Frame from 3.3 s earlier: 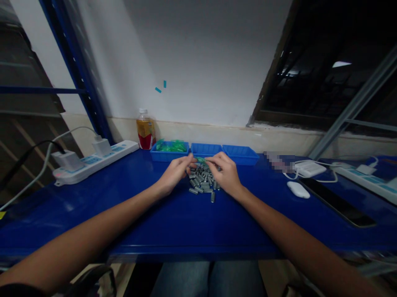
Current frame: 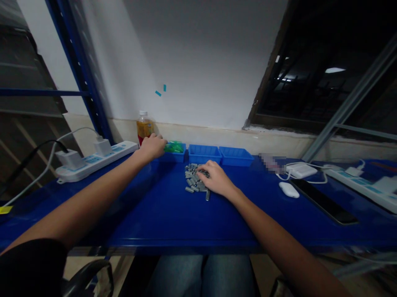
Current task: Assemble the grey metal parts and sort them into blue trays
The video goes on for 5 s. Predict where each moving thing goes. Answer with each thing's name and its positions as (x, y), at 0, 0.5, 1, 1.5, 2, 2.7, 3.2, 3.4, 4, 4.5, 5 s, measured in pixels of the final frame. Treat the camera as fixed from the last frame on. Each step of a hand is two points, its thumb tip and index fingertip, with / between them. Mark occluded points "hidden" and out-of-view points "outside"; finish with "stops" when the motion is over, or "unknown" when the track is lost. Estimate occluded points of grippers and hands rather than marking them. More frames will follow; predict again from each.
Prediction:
left hand: (165, 151)/(168, 148) (193, 171)/(194, 167) (182, 171)/(188, 166) (180, 173)/(184, 174) (177, 176)/(180, 176) (193, 175)/(189, 162) (192, 172)/(186, 161) (193, 173)/(191, 167) (192, 175)/(195, 174) stops
right hand: (198, 174)/(197, 173) (199, 177)/(200, 166) (195, 174)/(195, 165) (193, 181)/(193, 170) (194, 185)/(191, 173) (195, 177)/(193, 174) (197, 176)/(193, 172) (196, 176)/(195, 175) (198, 173)/(198, 177) (198, 173)/(196, 172) (198, 172)/(197, 173)

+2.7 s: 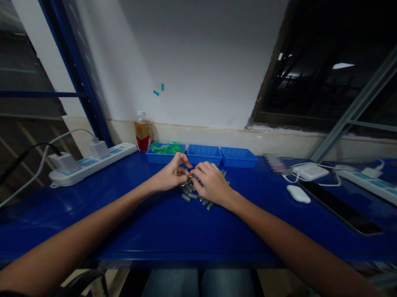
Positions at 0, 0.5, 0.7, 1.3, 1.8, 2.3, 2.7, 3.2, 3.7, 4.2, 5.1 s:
left hand: (190, 178)/(186, 164) (189, 175)/(184, 163) (190, 175)/(189, 169) (189, 178)/(193, 177) (190, 176)/(193, 173) (189, 177)/(193, 176) (190, 176)/(194, 174) (190, 175)/(194, 172) (192, 176)/(197, 172) (193, 176)/(196, 170) (194, 175)/(196, 166)
right hand: (192, 180)/(191, 177) (196, 179)/(191, 175) (194, 179)/(193, 177) (196, 175)/(196, 180) (196, 175)/(195, 175) (196, 175)/(195, 176) (196, 174)/(195, 175) (198, 173)/(197, 175) stops

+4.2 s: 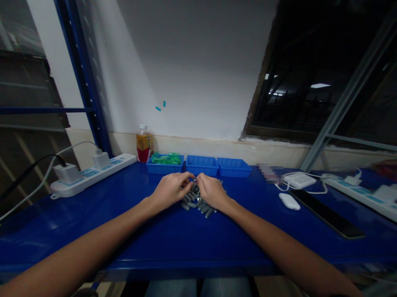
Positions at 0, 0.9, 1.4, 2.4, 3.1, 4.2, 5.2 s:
small grey metal part: hidden hidden hidden hidden (184, 183) (192, 179) (192, 179)
left hand: (193, 185)/(195, 179) (193, 184)/(195, 176) (193, 179)/(194, 183) (179, 189)/(180, 188) (182, 184)/(181, 185) (190, 178)/(189, 183) (191, 182)/(193, 180)
right hand: (198, 181)/(197, 184) (197, 179)/(196, 182) (196, 182)/(193, 178) (228, 167)/(228, 168) (230, 166)/(230, 168) (197, 181)/(197, 181) (196, 181)/(195, 182)

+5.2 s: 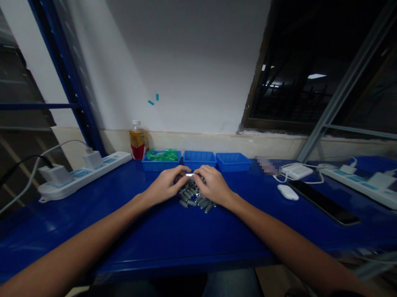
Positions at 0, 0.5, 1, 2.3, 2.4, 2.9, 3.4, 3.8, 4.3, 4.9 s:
small grey metal part: (189, 175) (190, 175) (192, 176) (191, 175) (191, 176) (190, 177) (191, 175) (191, 175) (211, 156) (193, 152)
left hand: (189, 178)/(190, 176) (188, 176)/(191, 177) (187, 180)/(192, 176) (188, 178)/(190, 177) (188, 177)/(190, 179) (189, 180)/(191, 178) (189, 180)/(191, 174) (188, 176)/(189, 178) (183, 184)/(184, 183) (178, 173)/(180, 169)
right hand: (194, 176)/(193, 178) (192, 180)/(193, 178) (196, 175)/(198, 181) (193, 179)/(193, 176) (193, 181)/(191, 175) (195, 176)/(194, 180) (194, 177)/(193, 179) (194, 177)/(193, 175) (211, 157)/(211, 157) (193, 157)/(195, 156)

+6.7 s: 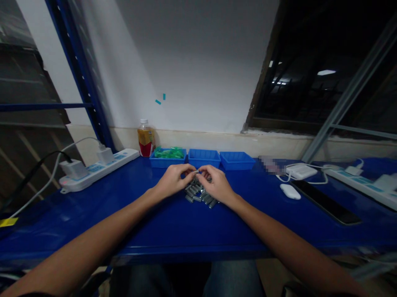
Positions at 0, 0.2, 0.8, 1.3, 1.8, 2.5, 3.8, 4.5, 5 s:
small grey metal part: hidden hidden hidden hidden hidden hidden hidden (191, 178) (198, 173)
left hand: (196, 174)/(198, 174) (196, 173)/(197, 178) (188, 180)/(189, 180) (196, 175)/(197, 167) (198, 177)/(198, 174) (196, 172)/(194, 181) (195, 173)/(194, 181) (190, 179)/(190, 178) (198, 173)/(198, 170)
right hand: (199, 175)/(198, 173) (199, 178)/(196, 173) (240, 159)/(241, 162) (199, 177)/(196, 174) (201, 173)/(200, 175) (199, 177)/(200, 176) (200, 175)/(199, 175) (226, 160)/(227, 163) (207, 177)/(202, 173)

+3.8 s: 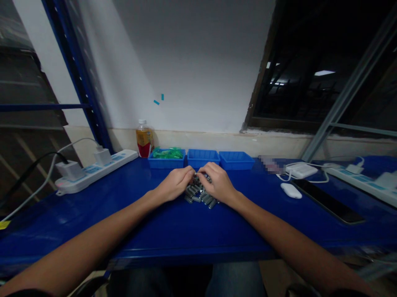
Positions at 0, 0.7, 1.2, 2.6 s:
small grey metal part: hidden (190, 178) (197, 173) (199, 173)
left hand: (194, 173)/(193, 181) (189, 179)/(189, 179) (196, 173)/(197, 170) (198, 177)/(200, 179)
right hand: (199, 175)/(198, 175) (225, 160)/(227, 162) (206, 177)/(201, 173) (202, 175)/(200, 175)

